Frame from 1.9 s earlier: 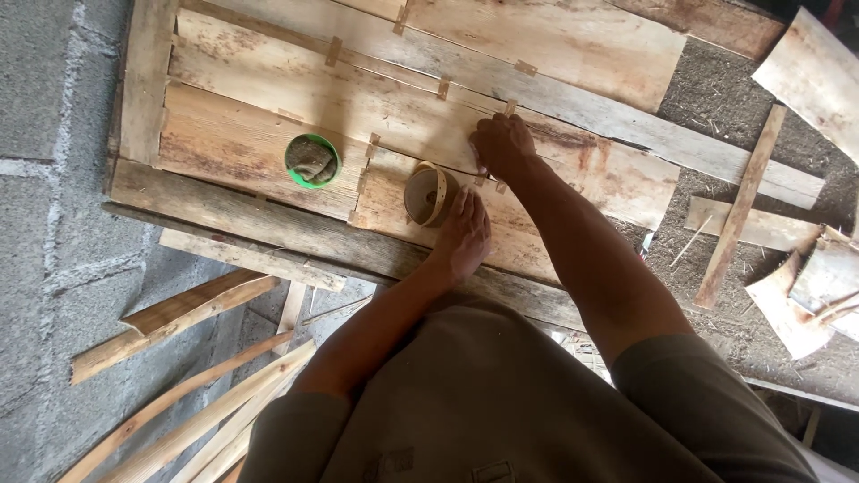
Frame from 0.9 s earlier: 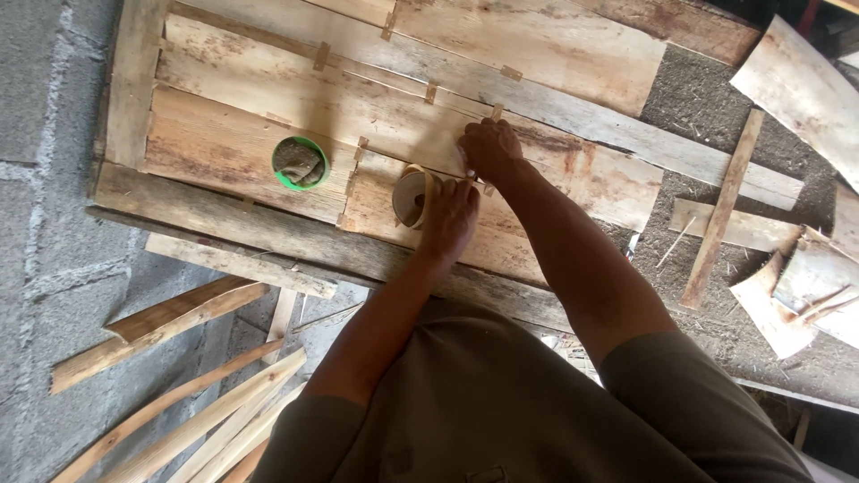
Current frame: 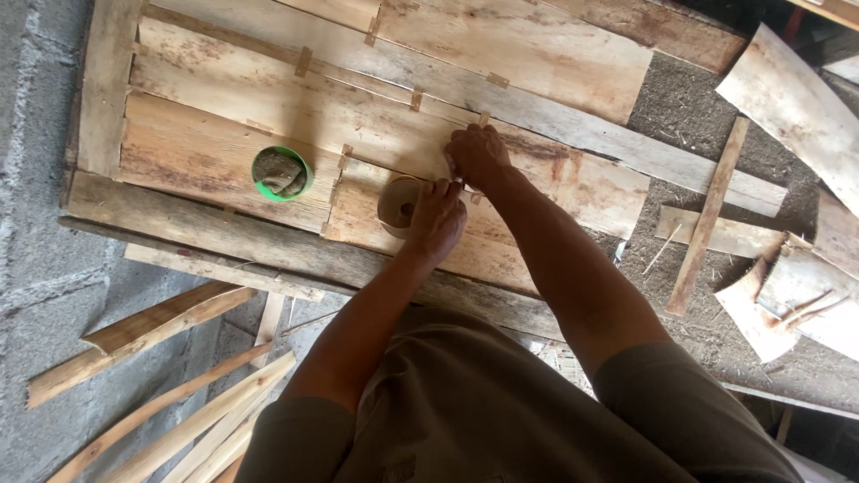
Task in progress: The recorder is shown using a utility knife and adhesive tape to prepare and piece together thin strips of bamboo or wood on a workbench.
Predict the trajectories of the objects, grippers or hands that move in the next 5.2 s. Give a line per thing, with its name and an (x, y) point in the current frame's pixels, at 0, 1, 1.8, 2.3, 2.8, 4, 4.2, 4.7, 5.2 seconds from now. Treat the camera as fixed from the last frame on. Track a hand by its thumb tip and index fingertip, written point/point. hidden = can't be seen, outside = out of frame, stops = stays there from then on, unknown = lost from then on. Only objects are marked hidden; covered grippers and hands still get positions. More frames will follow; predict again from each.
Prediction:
green plastic cup with sponge: (281, 173) (281, 173) (281, 173) (281, 173) (281, 173) (281, 173) (281, 173) (305, 186) (459, 192)
left hand: (460, 212)/(452, 209) (466, 229)/(457, 214) (464, 236)/(457, 216) (471, 250)/(460, 222) (344, 342)/(339, 326) (335, 229)/(271, 147) (332, 226)/(265, 147) (332, 217)/(257, 137) (484, 230)/(450, 140)
right hand: (455, 170)/(456, 167) (454, 164)/(452, 157) (456, 166)/(455, 155) (452, 173)/(454, 162) (501, 300)/(499, 300) (478, 408)/(468, 414) (487, 398)/(477, 403) (488, 405)/(481, 406) (503, 408)/(498, 404)

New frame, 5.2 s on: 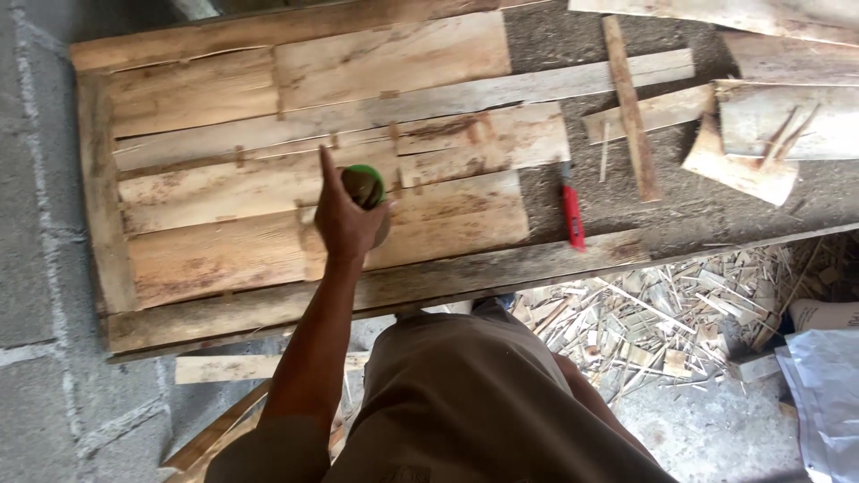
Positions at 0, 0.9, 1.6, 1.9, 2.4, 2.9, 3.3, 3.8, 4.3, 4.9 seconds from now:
green plastic cup with sponge: (361, 186) (456, 115) (466, 109) stops
red utility knife: (572, 208) (572, 208) (572, 208) (572, 208) (565, 194) (566, 195) (605, 185) (773, 164) (793, 119) (801, 138)
thin pale wood sliver: (604, 152) (604, 152) (604, 152) (604, 152) (604, 152) (604, 152) (604, 152) (604, 152) (604, 152) (613, 127)
bunch of wood splinters: (788, 137) (788, 137) (788, 137) (788, 137) (788, 137) (788, 137) (788, 137) (788, 137) (799, 105) (785, 131)
left hand: (394, 205)/(316, 148) (482, 135)/(432, 72) (492, 172)/(467, 138) (508, 202)/(494, 167) (513, 209)/(493, 170) (511, 210)/(493, 170) (515, 210)/(500, 171) (542, 194)/(523, 166) (608, 155)/(601, 143) (617, 148)/(617, 151)
right hand: (537, 365)/(534, 365) (581, 339)/(575, 341) (578, 309)/(579, 307) (561, 228)/(578, 204) (558, 226)/(573, 196) (557, 224)/(574, 198) (597, 210)/(611, 196) (746, 172)/(756, 173) (765, 132)/(793, 141) (780, 146)/(774, 155)

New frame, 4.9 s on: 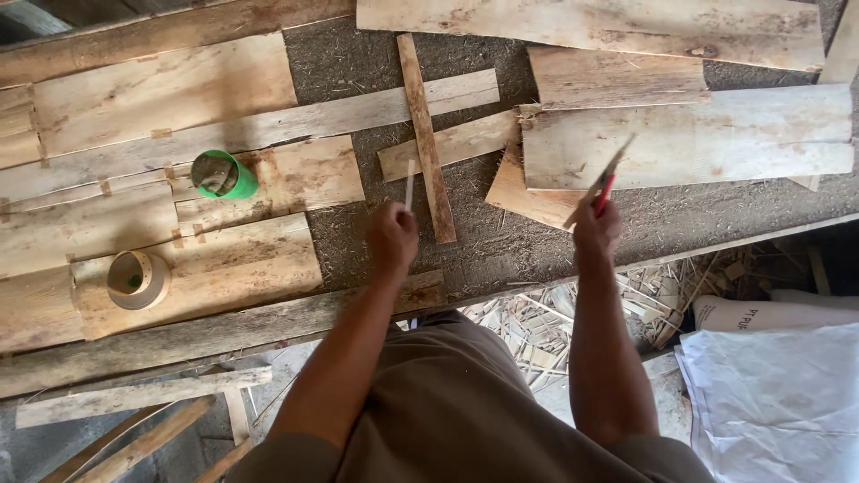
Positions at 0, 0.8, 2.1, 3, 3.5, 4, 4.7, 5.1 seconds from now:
red utility knife: (604, 190) (658, 313) (574, 176) (652, 228) (657, 192) (689, 141) (604, 195) (441, 227)
bunch of wood splinters: (603, 178) (667, 287) hidden hidden hidden hidden hidden hidden
wide pale veneer sheet: (687, 138) (687, 138) (687, 138) (687, 138) (681, 149) (693, 106) (687, 114) (687, 114)
left hand: (405, 211)/(406, 214) (424, 260)/(399, 231) (402, 275)/(401, 242) (403, 279)/(396, 242) (401, 279)/(397, 243) (401, 280)/(397, 243) (403, 282)/(396, 243) (397, 285)/(393, 250)
right hand: (583, 200)/(581, 208) (644, 304)/(663, 306) (582, 189)/(588, 190) (643, 222)/(639, 215) (620, 188)/(650, 190) (657, 149)/(673, 143) (575, 208)/(594, 199) (440, 235)/(450, 232)

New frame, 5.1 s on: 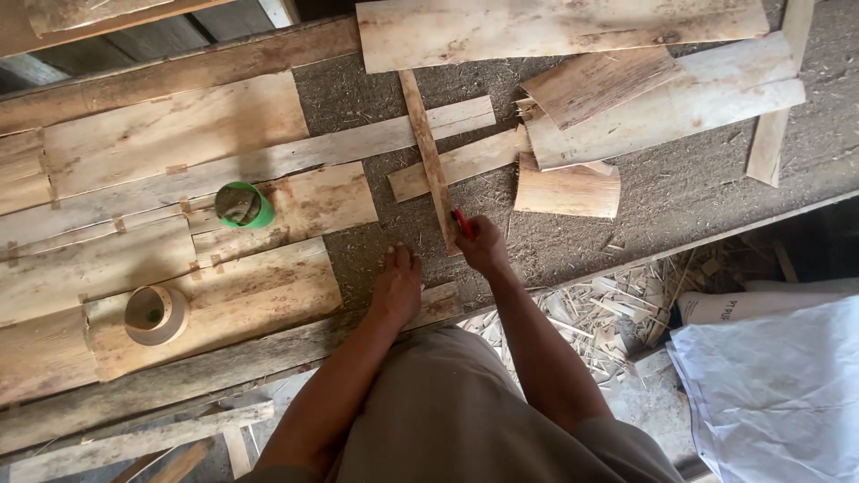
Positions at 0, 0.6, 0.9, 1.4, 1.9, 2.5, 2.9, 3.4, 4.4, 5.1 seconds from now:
red utility knife: (462, 223) (593, 259) (603, 245) (628, 208) (645, 175) (771, 179) (766, 168) (765, 159) (854, 189) (767, 227)
narrow brown wood strip: (429, 158) (582, 182) (634, 194) (668, 146) (697, 103) (733, 78) stops
short pale wood strip: (456, 164) (456, 164) (456, 164) (480, 164) (524, 156) hidden hidden hidden hidden hidden
wide pale veneer sheet: (666, 103) (666, 103) (666, 103) (666, 103) (666, 103) (666, 103) (666, 103) (666, 103) (707, 91) (703, 111)
long pale wood strip: (776, 121) (776, 121) (776, 121) (776, 121) (776, 121) (776, 121) (782, 106) (764, 111) (818, 123) (799, 140)
left hand: (420, 287)/(412, 254) (412, 280)/(407, 253) (406, 218)/(394, 209) (453, 196)/(441, 188) (550, 181)/(517, 164) (556, 212)/(540, 178) (552, 232)/(547, 190) stops
right hand: (456, 234)/(465, 231) (566, 269)/(572, 264) (579, 243)/(581, 244) (606, 204)/(605, 205) (627, 168)/(623, 170) (754, 188)/(763, 191) (750, 168)/(767, 180) (730, 166)/(767, 175) (816, 181)/(839, 179) (731, 221)/(737, 217)

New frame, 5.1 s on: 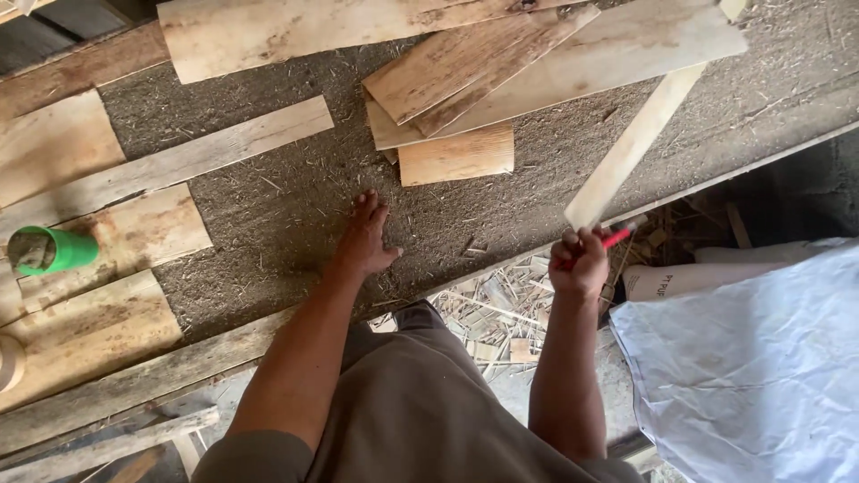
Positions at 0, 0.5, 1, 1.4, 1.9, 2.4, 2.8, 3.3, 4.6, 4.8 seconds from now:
red utility knife: (619, 235) (627, 245) (469, 283) (460, 295) (433, 276) (424, 280) (403, 273) (362, 240) (347, 234) (347, 238)
long pale wood strip: (642, 134) (682, 132) (462, 181) (448, 198) (396, 173) (377, 161) (349, 163) (314, 165) (300, 169) (299, 170)
left hand: (401, 253)/(383, 201) (402, 245)/(380, 203) (417, 253)/(420, 240) (408, 277)/(409, 270) (388, 269)/(386, 255) (375, 262)/(372, 250) (358, 249)/(350, 235) (332, 249)/(353, 225) (342, 250)/(349, 223) (341, 249)/(349, 221)
right hand: (582, 228)/(590, 222) (589, 236)/(608, 222) (432, 287)/(441, 270) (430, 296)/(433, 294) (412, 278)/(418, 267) (408, 284)/(413, 270) (393, 284)/(400, 263) (369, 247)/(363, 234) (356, 249)/(352, 233) (354, 251)/(351, 237)

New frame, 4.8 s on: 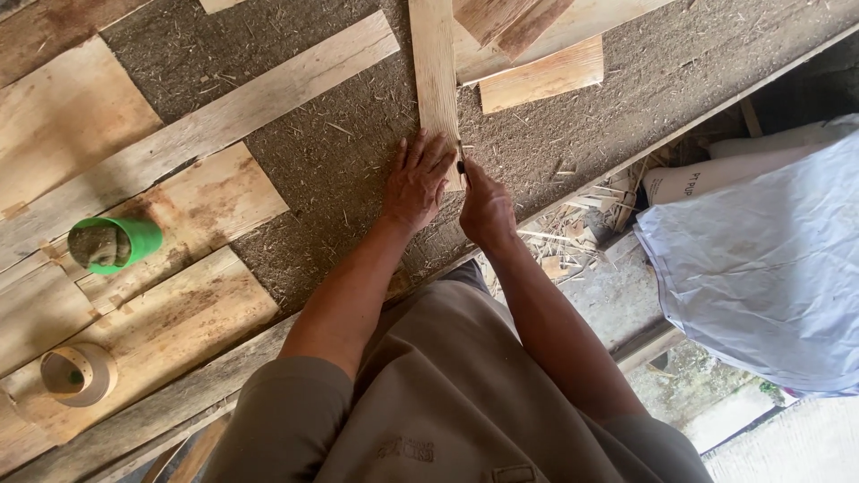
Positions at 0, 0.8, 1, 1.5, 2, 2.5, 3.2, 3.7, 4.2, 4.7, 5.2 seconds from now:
red utility knife: (462, 165) (463, 192) (464, 197) (467, 210) (474, 180) (458, 149) (473, 229) (495, 128) (581, 157) (680, 219) (641, 166)
long pale wood strip: (434, 81) (433, 80) (433, 82) (434, 80) (431, 67) (430, 74) (435, 70) (437, 55) (440, 45) (447, 24) (457, 26)
left hand: (445, 181)/(454, 147) (455, 186)/(451, 149) (455, 186)/(450, 148) (456, 185)/(451, 146) (453, 186)/(448, 144) (450, 185)/(447, 142) (451, 184)/(450, 144) (447, 164)/(419, 142) (453, 170)/(422, 143) (450, 165)/(430, 155) (445, 195)/(437, 193)
right hand: (474, 178)/(464, 163) (473, 204)/(464, 190) (473, 214)/(465, 195) (476, 225)/(464, 206) (482, 195)/(472, 178) (468, 160)/(459, 143) (480, 243)/(475, 222) (470, 155)/(476, 146) (549, 175)/(547, 179) (650, 217)/(664, 211) (608, 173)/(619, 160)

